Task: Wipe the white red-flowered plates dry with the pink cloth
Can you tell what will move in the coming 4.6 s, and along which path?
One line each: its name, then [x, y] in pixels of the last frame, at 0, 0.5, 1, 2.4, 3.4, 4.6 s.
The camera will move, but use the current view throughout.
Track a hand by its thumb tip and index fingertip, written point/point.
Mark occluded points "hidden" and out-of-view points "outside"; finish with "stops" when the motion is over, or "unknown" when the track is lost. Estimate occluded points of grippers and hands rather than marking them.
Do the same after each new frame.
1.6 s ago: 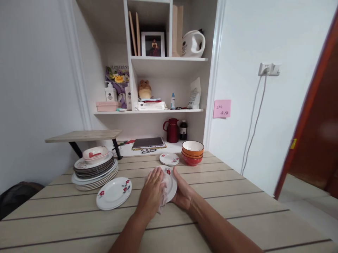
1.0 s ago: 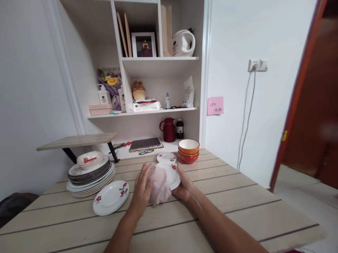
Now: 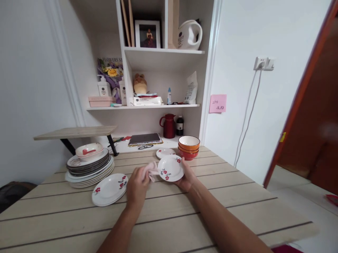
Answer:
white red-flowered plate: [171, 168] [161, 183] [164, 176] [160, 174] [161, 176] [155, 184]
pink cloth: [151, 171] [159, 174] [163, 174] [154, 172] [159, 173] [149, 173]
left hand: [147, 174]/[149, 170] [158, 176]/[157, 172] [164, 184]/[166, 171] [159, 176]/[158, 165] [160, 177]/[161, 166] [153, 174]/[153, 163]
right hand: [181, 158]/[171, 159] [168, 164]/[155, 170] [172, 162]/[158, 168] [171, 161]/[157, 164] [169, 163]/[157, 167] [163, 167]/[151, 173]

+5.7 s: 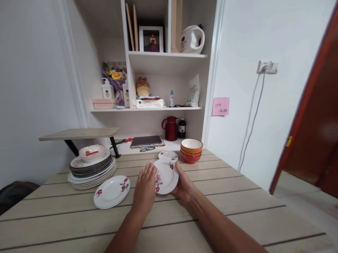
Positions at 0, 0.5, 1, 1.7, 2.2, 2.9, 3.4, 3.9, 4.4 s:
white red-flowered plate: [165, 177] [160, 188] [170, 169] [160, 186] [174, 170] [166, 180] [169, 171] [164, 180] [165, 183]
pink cloth: [154, 176] [159, 181] [166, 185] [157, 186] [170, 171] [164, 178] [173, 178] [166, 187] [157, 181]
left hand: [154, 178]/[157, 168] [164, 182]/[166, 170] [169, 190]/[176, 177] [170, 185]/[170, 167] [161, 184]/[164, 171] [164, 182]/[162, 168] [179, 201]/[176, 198] [165, 185]/[162, 176] [165, 184]/[173, 172]
right hand: [175, 163]/[161, 166] [167, 168]/[155, 174] [181, 160]/[167, 162] [168, 168]/[157, 172] [183, 160]/[170, 162] [172, 165]/[161, 170] [182, 160]/[164, 166] [172, 166]/[160, 171] [171, 166]/[160, 171]

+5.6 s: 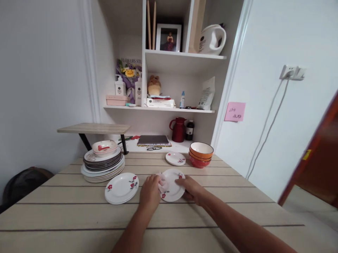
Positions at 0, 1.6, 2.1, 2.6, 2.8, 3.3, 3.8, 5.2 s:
white red-flowered plate: [172, 185] [176, 157] stops
white red-flowered plate: [121, 187] [121, 187] [126, 187] [129, 181] [135, 174] [174, 162] [170, 180] [171, 185]
pink cloth: [161, 183] [164, 191] hidden hidden hidden [160, 180] [165, 175] [171, 181]
left hand: [154, 188]/[161, 186] [165, 182]/[163, 177] [163, 186]/[162, 173] [164, 186]/[162, 174] [162, 189]/[162, 176] [154, 187]/[161, 182] [165, 185]/[172, 179] [172, 190]/[183, 180]
right hand: [177, 182]/[178, 182] [131, 172]/[136, 173] [136, 174]/[138, 172] [138, 174]/[139, 170] [142, 168]/[144, 163] [177, 170]/[180, 159] [174, 189]/[170, 175] [185, 169]/[167, 172]

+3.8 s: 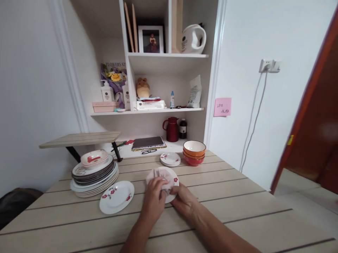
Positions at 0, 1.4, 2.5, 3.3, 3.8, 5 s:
white red-flowered plate: [164, 185] [166, 190] [166, 186] [167, 187] [167, 186] [172, 177]
pink cloth: [160, 180] [166, 185] [164, 181] [163, 178] [165, 180] [159, 183]
left hand: [161, 191]/[167, 183] [168, 195]/[178, 183] [168, 189]/[174, 174] [165, 185]/[163, 170] [168, 190]/[173, 176] [161, 189]/[166, 179]
right hand: [170, 194]/[165, 179] [179, 171]/[162, 177] [176, 170]/[163, 172] [173, 172]/[166, 172] [174, 171]/[167, 171] [181, 166]/[173, 165]

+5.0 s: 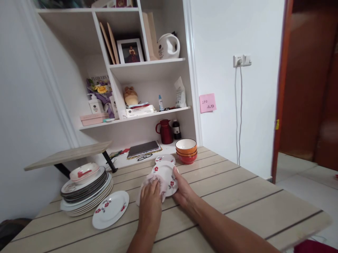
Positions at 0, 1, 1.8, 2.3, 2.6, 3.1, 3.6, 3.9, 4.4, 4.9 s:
white red-flowered plate: [164, 179] hidden [157, 188] [159, 192] [162, 177] [159, 187] [159, 193] [162, 179] [163, 179] [162, 182]
pink cloth: [154, 188] [158, 193] [147, 191] [151, 181] [158, 182] [151, 182] [150, 181] [157, 180] [157, 181] [152, 178]
left hand: [156, 194]/[160, 183] [158, 189]/[155, 181] [145, 192]/[147, 182] [148, 190]/[152, 178] [158, 193]/[164, 178] [153, 187]/[154, 174] [155, 189]/[157, 175] [159, 192]/[161, 176] [159, 190]/[159, 176] [151, 188]/[153, 173]

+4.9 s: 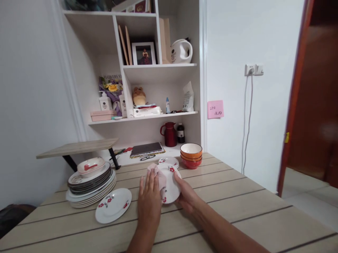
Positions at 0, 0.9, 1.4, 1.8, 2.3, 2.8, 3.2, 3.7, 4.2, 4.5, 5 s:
white red-flowered plate: [166, 183] [171, 175] [164, 191] [167, 183] [171, 177] [164, 192] [168, 183] [170, 180] [167, 189] [171, 180] [164, 195]
pink cloth: [157, 178] [160, 183] [162, 184] [161, 185] [166, 186] [164, 192] [165, 188] [168, 190] [168, 192] [169, 192] [170, 204]
left hand: [155, 188]/[158, 174] [160, 187]/[159, 174] [161, 193]/[167, 179] [160, 190]/[162, 175] [166, 196]/[171, 182] [164, 195]/[169, 181] [164, 193]/[166, 179] [169, 202]/[175, 185] [168, 198]/[173, 184] [171, 203]/[178, 188] [171, 197]/[171, 182]
right hand: [173, 172]/[165, 174] [181, 167]/[171, 168] [171, 175]/[163, 179] [176, 170]/[165, 174] [180, 168]/[169, 171] [171, 175]/[162, 180] [176, 170]/[166, 174] [179, 169]/[169, 174] [174, 172]/[165, 179] [179, 169]/[168, 175] [170, 176]/[161, 184]

